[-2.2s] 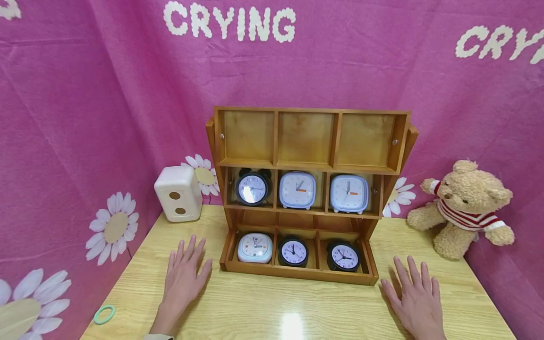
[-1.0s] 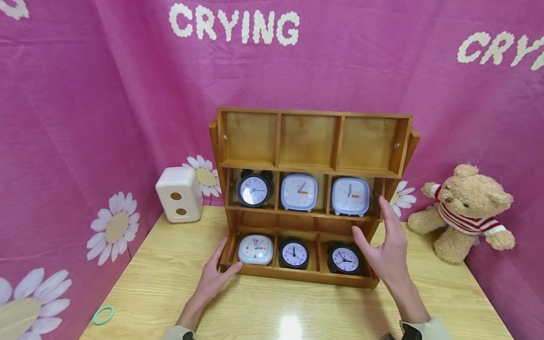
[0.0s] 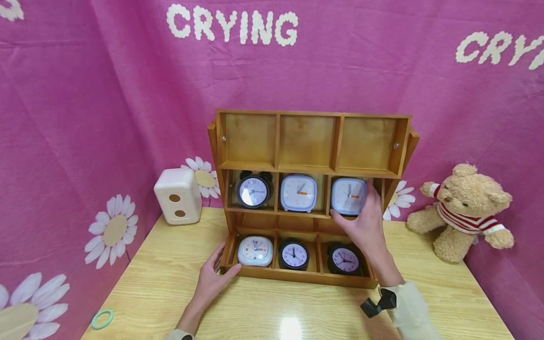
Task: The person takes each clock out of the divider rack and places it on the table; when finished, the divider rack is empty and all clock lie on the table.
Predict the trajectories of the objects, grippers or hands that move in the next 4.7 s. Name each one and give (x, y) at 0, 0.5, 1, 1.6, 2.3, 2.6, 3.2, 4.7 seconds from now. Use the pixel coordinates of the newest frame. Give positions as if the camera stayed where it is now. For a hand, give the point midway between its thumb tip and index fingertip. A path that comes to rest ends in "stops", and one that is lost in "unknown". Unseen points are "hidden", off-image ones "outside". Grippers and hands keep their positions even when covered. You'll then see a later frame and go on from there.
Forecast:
light blue square alarm clock: (349, 196) (350, 197) (350, 196) (352, 199) (381, 215) (402, 220) (431, 222) (394, 237)
right hand: (350, 194) (350, 193) (348, 194) (352, 198) (382, 213) (401, 218) (427, 219) (394, 235)

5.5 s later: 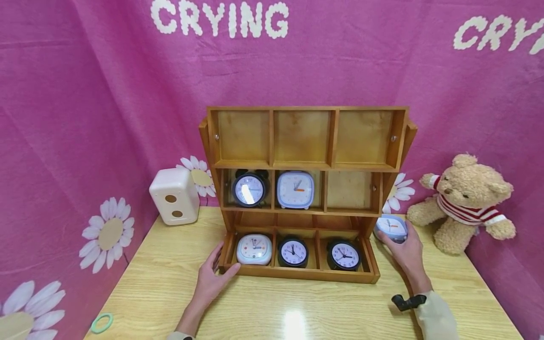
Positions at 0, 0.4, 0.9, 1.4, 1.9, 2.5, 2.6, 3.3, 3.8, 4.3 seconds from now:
right hand: (391, 224) (395, 225) (405, 223) (402, 216) (375, 215) (360, 214) (357, 213) (337, 211) (317, 204) (306, 193)

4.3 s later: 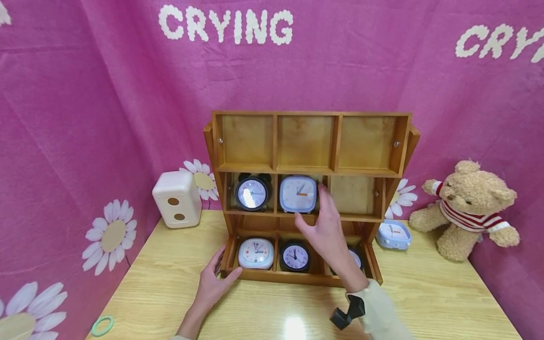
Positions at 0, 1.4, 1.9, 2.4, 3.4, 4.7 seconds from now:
light blue square alarm clock: (298, 194) (297, 193) (296, 193) (297, 194) (314, 206) (387, 235)
right hand: (309, 197) (301, 192) (299, 191) (298, 193) (316, 205) (387, 232)

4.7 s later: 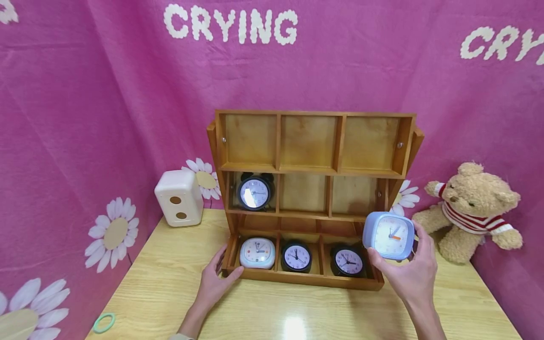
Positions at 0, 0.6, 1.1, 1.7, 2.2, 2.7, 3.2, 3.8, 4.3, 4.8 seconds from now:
light blue square alarm clock: (389, 236) (421, 253) (424, 265) (418, 269) stops
right hand: (389, 233) (418, 250) (420, 262) (418, 265) (416, 264) (418, 264) (419, 265) (423, 261) (423, 254) (409, 237)

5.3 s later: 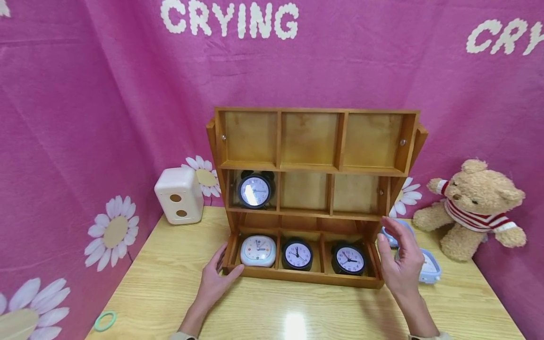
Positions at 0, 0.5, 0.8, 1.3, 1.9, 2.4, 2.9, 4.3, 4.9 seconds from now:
right hand: (381, 224) (349, 223) (336, 222) (313, 221) (278, 210) (267, 197) (260, 192) stops

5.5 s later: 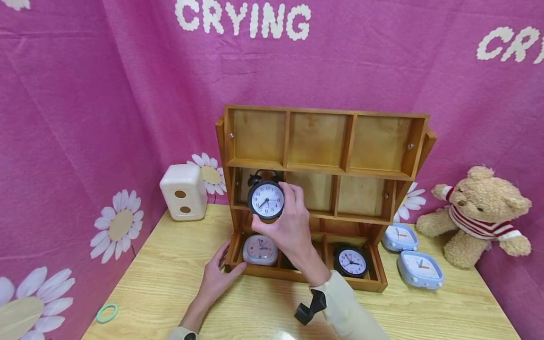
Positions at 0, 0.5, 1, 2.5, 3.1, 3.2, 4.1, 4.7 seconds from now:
black twin-bell alarm clock: (267, 199) (277, 211) (300, 230) (407, 236) (439, 244) (444, 246) (475, 270) (478, 289)
right hand: (269, 198) (279, 210) (301, 227) (406, 235) (438, 242) (442, 244) (473, 266) (474, 286)

